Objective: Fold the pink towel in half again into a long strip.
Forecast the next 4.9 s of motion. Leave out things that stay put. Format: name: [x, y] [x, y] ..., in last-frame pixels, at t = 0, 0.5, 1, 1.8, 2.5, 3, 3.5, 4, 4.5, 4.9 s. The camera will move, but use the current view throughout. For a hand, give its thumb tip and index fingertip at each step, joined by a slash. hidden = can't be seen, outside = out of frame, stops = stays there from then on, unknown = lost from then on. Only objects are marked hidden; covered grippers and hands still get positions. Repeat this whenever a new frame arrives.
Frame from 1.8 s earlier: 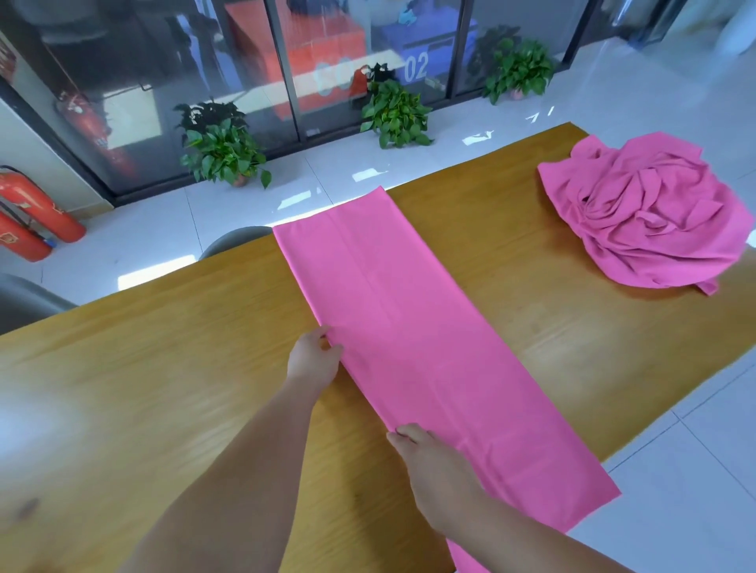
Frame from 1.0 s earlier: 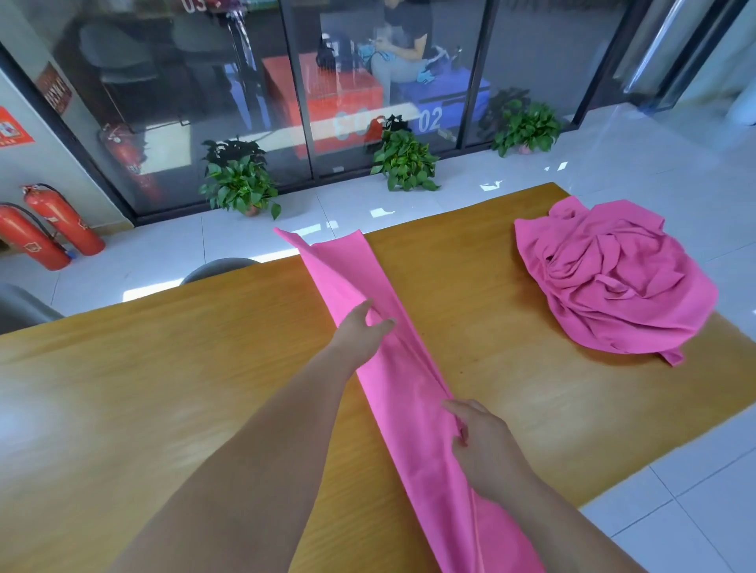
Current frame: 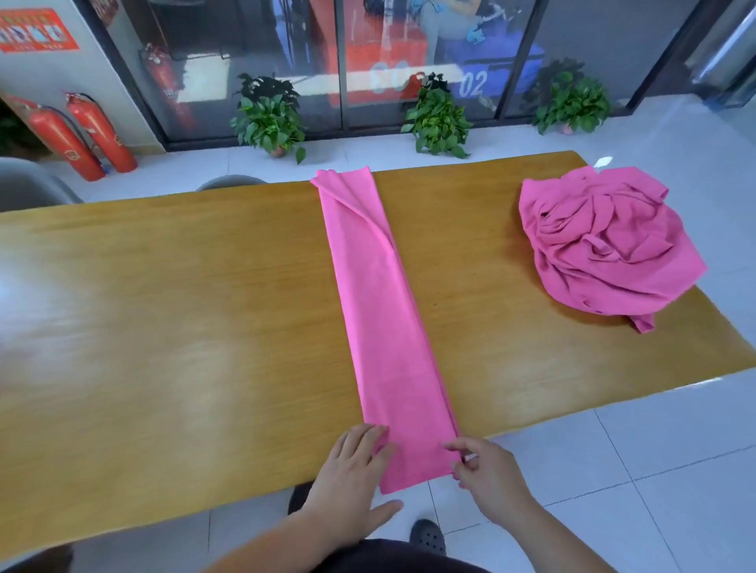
pink towel with hanging loop: [384, 319] [389, 327] [393, 329] [394, 311] [401, 342] [402, 354] [403, 356] [406, 365] stops
left hand: [400, 506]/[392, 450] [388, 497]/[390, 453] [406, 491]/[382, 473] [398, 423]/[392, 391] [407, 489]/[397, 453] [377, 556]/[393, 515] [400, 480]/[393, 444] [413, 465]/[407, 432] [407, 447]/[399, 398] [402, 438]/[399, 410]
right hand: [458, 466]/[444, 449] [478, 459]/[463, 443] [479, 459]/[470, 456] [481, 407]/[463, 375] [488, 463]/[473, 427] [497, 522]/[471, 491] [448, 471]/[445, 440] [436, 459]/[439, 435] [435, 450]/[431, 400] [430, 429]/[436, 414]

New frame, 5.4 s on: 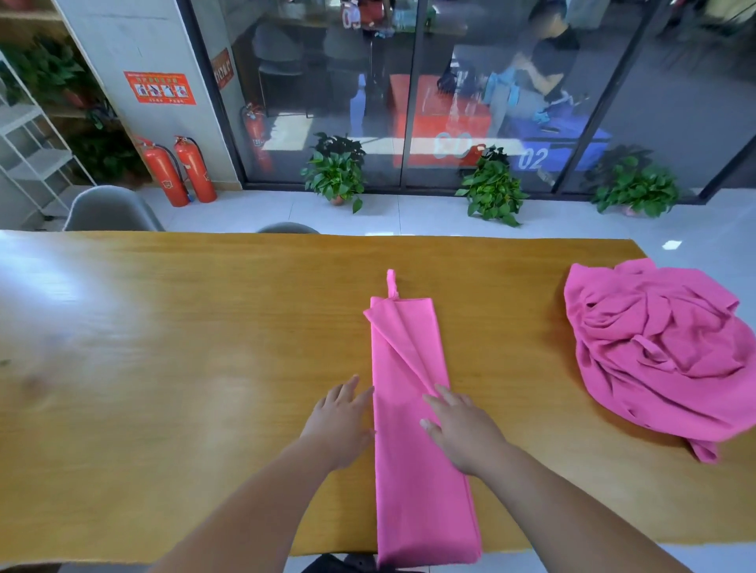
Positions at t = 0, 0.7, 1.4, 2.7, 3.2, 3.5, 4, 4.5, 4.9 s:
pink towel with hanging loop: [416, 428] [411, 406] [415, 390] [414, 379] [414, 345] [413, 359] [409, 368] stops
left hand: [373, 429]/[373, 383] [381, 393]/[374, 356] [401, 371]/[395, 345] [383, 307]/[378, 307] [391, 279]/[380, 284] [383, 284]/[378, 289] [362, 322]/[353, 310] [345, 348]/[336, 326] [346, 350]/[336, 326]
right hand: [423, 418]/[426, 391] [402, 370]/[409, 342] [434, 357]/[436, 329] [425, 302]/[434, 305] [430, 272]/[441, 267] [428, 283]/[443, 280] [410, 327]/[416, 308] [381, 300]/[388, 283] [378, 313]/[392, 290]

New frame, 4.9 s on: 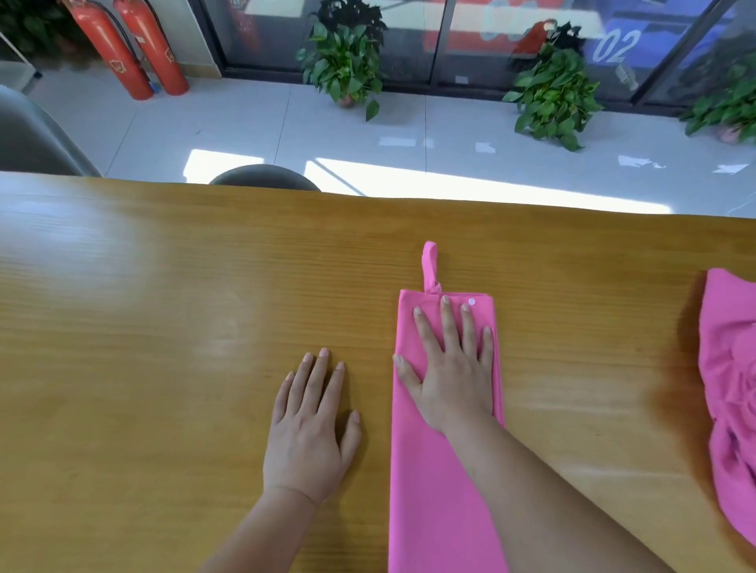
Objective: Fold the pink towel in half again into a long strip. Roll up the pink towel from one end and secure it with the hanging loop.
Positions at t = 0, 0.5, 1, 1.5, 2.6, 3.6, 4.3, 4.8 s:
pink towel with hanging loop: [439, 439] [451, 444] [448, 419] [448, 409] [453, 418] [452, 445] [459, 449] [469, 473]
left hand: [349, 411]/[335, 367] [352, 410]/[334, 366] [351, 410]/[333, 365] [352, 410]/[334, 365] [352, 409]/[335, 365] outside/[433, 521] outside outside
right hand: [402, 353]/[427, 308] [408, 425]/[437, 376] [406, 408]/[433, 359] [406, 385]/[434, 338] [413, 436]/[442, 382] outside/[473, 532] outside outside

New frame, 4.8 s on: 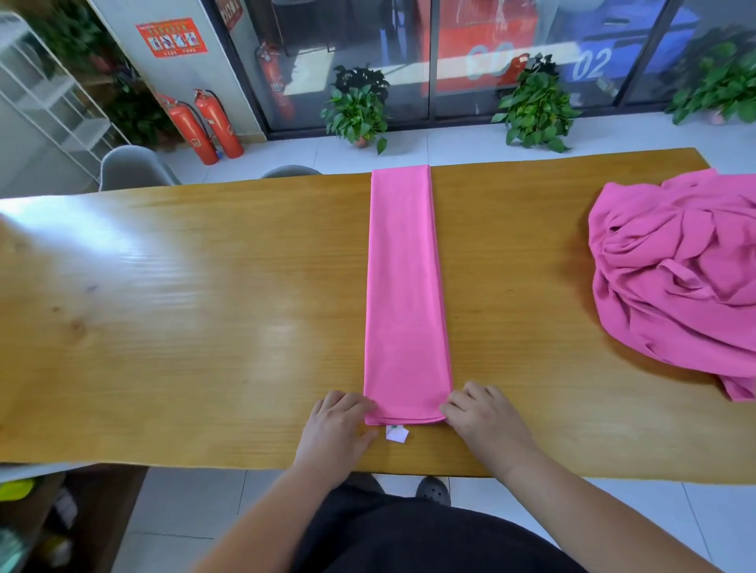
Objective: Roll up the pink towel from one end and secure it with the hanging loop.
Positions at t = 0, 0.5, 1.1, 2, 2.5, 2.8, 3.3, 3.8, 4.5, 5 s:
pink towel with hanging loop: [405, 295] [405, 289] [403, 288] [402, 286] [401, 279] [402, 280] [402, 279] [403, 281] [403, 281] [403, 274]
left hand: [377, 431]/[377, 411] [370, 406]/[371, 400] [371, 389]/[369, 389] [366, 398]/[374, 391] [369, 372]/[362, 367] [357, 390]/[373, 381] [364, 396]/[368, 367] [367, 376]/[358, 368] [370, 400]/[377, 384] [370, 373]/[360, 363]
right hand: [469, 423]/[456, 419] [446, 401]/[445, 393] [444, 391]/[441, 386] [449, 399]/[445, 388] [443, 368]/[453, 370] [462, 386]/[445, 377] [448, 387]/[442, 370] [447, 376]/[450, 364] [455, 394]/[448, 375] [450, 371]/[447, 356]

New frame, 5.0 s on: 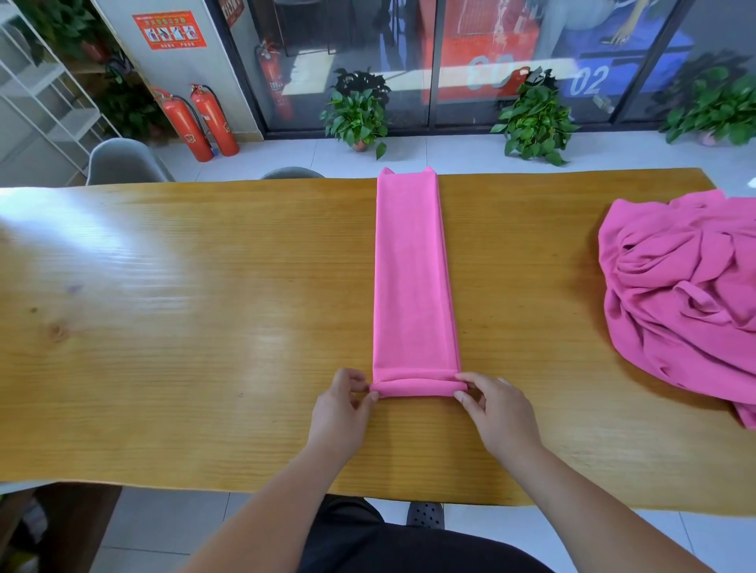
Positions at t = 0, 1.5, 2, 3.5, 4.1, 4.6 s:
pink towel with hanging loop: [412, 287] [415, 287] [413, 284] [415, 293] [418, 305] [416, 302]
left hand: [375, 390]/[365, 380] [376, 383]/[364, 371] [362, 385]/[380, 377] [381, 404]/[375, 371] [381, 388]/[374, 374] [375, 374]/[384, 373]
right hand: [459, 390]/[457, 374] [457, 388]/[461, 371] [466, 389]/[455, 376] [461, 396]/[457, 372] [463, 388]/[465, 369] [469, 375]/[463, 374]

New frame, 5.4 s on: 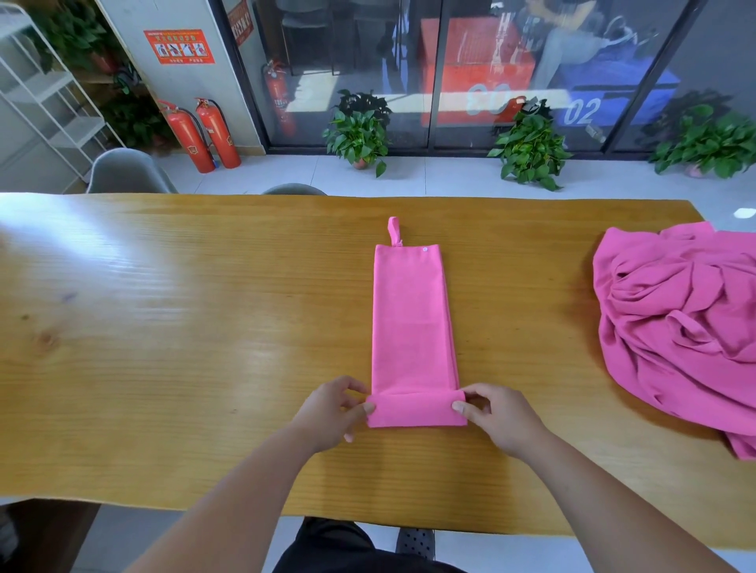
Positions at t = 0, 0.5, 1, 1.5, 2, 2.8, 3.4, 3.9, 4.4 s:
pink towel with hanging loop: [413, 338] [413, 333] [412, 341] [412, 340] [415, 349] [415, 348] [414, 354] [412, 369] [411, 363]
left hand: [373, 403]/[365, 391] [371, 406]/[372, 390] [371, 398]/[369, 383] [380, 404]/[377, 385] [380, 390]/[375, 376] [377, 393]/[377, 370] [382, 405]/[377, 375] [377, 394]/[373, 376] [380, 393]/[374, 364]
right hand: [455, 403]/[456, 394] [455, 409]/[454, 390] [455, 404]/[449, 382] [451, 406]/[453, 382] [452, 398]/[453, 381] [454, 392]/[447, 370] [450, 413]/[453, 383] [447, 393]/[446, 377] [443, 395]/[444, 368]

